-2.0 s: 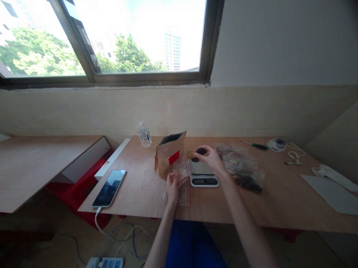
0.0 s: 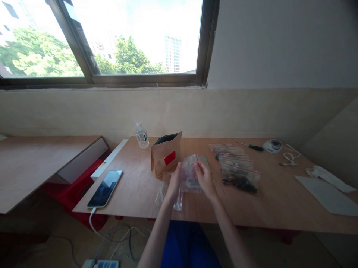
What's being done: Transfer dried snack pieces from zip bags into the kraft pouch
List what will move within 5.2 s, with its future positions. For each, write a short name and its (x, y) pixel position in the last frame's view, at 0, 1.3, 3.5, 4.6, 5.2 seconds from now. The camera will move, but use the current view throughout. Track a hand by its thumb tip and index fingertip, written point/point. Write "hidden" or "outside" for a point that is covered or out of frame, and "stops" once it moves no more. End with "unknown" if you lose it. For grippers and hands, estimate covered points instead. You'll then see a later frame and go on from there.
clear zip bag: (190, 173) (170, 186) hidden hidden hidden
clear zip bag: (241, 181) (244, 186) (174, 170) (176, 178) (175, 177)
left hand: (181, 164)/(188, 166) (179, 191)/(176, 180) (169, 173)/(172, 168) (172, 174)/(174, 174) (169, 174)/(171, 175)
right hand: (195, 164)/(191, 166) (243, 173)/(243, 174) (178, 175)/(171, 166) (179, 179)/(174, 170) (182, 172)/(180, 171)

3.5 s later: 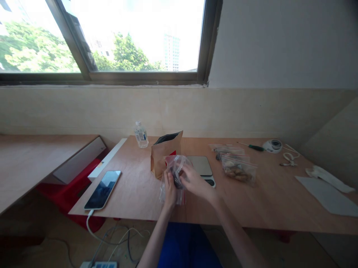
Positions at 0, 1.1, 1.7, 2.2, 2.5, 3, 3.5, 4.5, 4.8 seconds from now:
clear zip bag: (176, 171) (177, 179) (177, 178) (180, 181) (181, 181) (179, 178) (179, 177) (180, 177) (186, 171)
dark dried snack piece: hidden (179, 175) (176, 173) (181, 174) (183, 173) (180, 144) (164, 138) hidden hidden
left hand: (169, 173)/(173, 168) (172, 175)/(175, 174) (169, 175)/(171, 176) (172, 175)/(173, 174) (173, 175)/(174, 174) (170, 175)/(173, 174) (171, 176)/(174, 176) (174, 181)/(174, 173) (184, 182)/(180, 167)
right hand: (180, 176)/(172, 167) (180, 180)/(175, 171) (183, 173)/(181, 171) (179, 173)/(177, 168) (180, 174)/(177, 171) (183, 141)/(182, 136) (166, 139)/(161, 139) (189, 148)/(183, 148) (193, 172)/(191, 171)

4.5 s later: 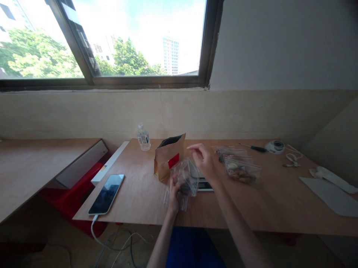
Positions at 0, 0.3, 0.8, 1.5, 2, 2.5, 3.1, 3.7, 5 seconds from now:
clear zip bag: (185, 179) (191, 173) (195, 173) (190, 172) (184, 173) (184, 177) (186, 176) (189, 180) (191, 182)
dark dried snack piece: hidden hidden hidden (194, 177) (196, 159) (170, 142) hidden hidden hidden
dark dried snack piece: hidden hidden hidden (183, 179) (178, 182) (178, 184) (179, 183) (181, 184) (189, 186)
left hand: (178, 183)/(177, 175) (189, 184)/(184, 170) (192, 183)/(187, 171) (187, 183)/(184, 180) (182, 182)/(180, 180) (181, 185)/(178, 181) (183, 185)/(179, 180) (178, 184)/(181, 178) (181, 184)/(184, 190)
right hand: (193, 150)/(187, 150) (198, 174)/(195, 173) (200, 179)/(195, 172) (196, 176)/(198, 170) (200, 157)/(200, 152) (168, 144)/(165, 137) (186, 145)/(180, 147) (187, 188)/(183, 175) (184, 188)/(183, 183)

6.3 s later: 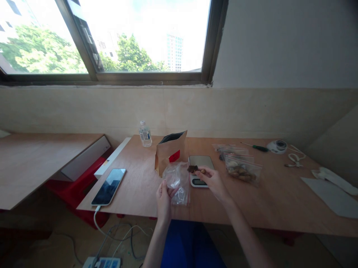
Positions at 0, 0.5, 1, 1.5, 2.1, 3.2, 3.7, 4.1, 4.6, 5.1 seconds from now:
clear zip bag: (175, 181) (173, 182) (173, 182) (177, 180) (188, 177) (178, 181) (180, 187) stops
clear zip bag: (244, 171) (244, 171) (244, 171) (244, 171) (244, 171) (242, 169) (239, 194) (215, 186) (204, 183) (203, 184)
dark dried snack piece: (193, 169) (172, 137) (170, 137) hidden hidden hidden hidden hidden hidden hidden
left hand: (166, 180)/(171, 179) (162, 183)/(166, 182) (163, 183)/(166, 183) (166, 184)/(170, 182) (176, 188)/(175, 181) (185, 186)/(184, 175) (203, 186)/(203, 180) (218, 195)/(221, 200) (209, 191)/(213, 196) (206, 191)/(209, 198)
right hand: (196, 171)/(194, 170) (171, 137)/(167, 136) (171, 139)/(165, 137) (192, 148)/(191, 150) (196, 156)/(194, 163) (247, 168)/(247, 168) (247, 189)/(242, 193) (222, 197)/(217, 199) (214, 190)/(213, 194) (212, 179)/(211, 181)

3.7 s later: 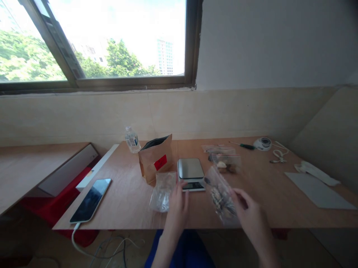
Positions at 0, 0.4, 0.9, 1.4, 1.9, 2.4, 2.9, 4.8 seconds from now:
clear zip bag: (222, 197) (196, 192) (184, 189) (182, 191) (187, 179) (168, 175) (167, 183) (167, 179)
brown dried snack slice: hidden hidden hidden hidden hidden hidden (171, 182) (166, 142)
left hand: (188, 190)/(189, 185) (201, 199)/(206, 204) (193, 196)/(198, 201) (190, 196)/(193, 203) (176, 189)/(182, 185) (175, 185)/(166, 173) (170, 191)/(164, 177) (168, 186)/(168, 178)
right hand: (230, 191)/(227, 195) (205, 201)/(202, 203) (198, 194)/(197, 199) (196, 184)/(195, 186) (204, 161)/(204, 161) (185, 168)/(184, 167) (172, 189)/(161, 178) (162, 148)/(167, 143)

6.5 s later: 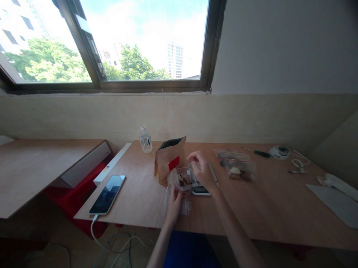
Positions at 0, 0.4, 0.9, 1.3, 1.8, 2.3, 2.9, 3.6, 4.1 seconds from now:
tan dried snack chunk: (183, 180) (182, 183) (182, 181) (181, 177) (187, 171) (185, 134) (171, 145) hidden hidden
left hand: (181, 188)/(178, 179) (184, 191)/(180, 180) (186, 191)/(180, 179) (188, 193)/(186, 187) (184, 189)/(185, 185) (184, 189)/(185, 186) (185, 189)/(185, 185) (185, 191)/(185, 185) (183, 190)/(184, 188)
right hand: (192, 159)/(187, 159) (183, 189)/(178, 178) (183, 181)/(178, 176) (178, 183)/(177, 179) (188, 169)/(190, 163) (189, 131)/(190, 127) (169, 145)/(168, 143) (186, 178)/(181, 180) (179, 189)/(178, 187)

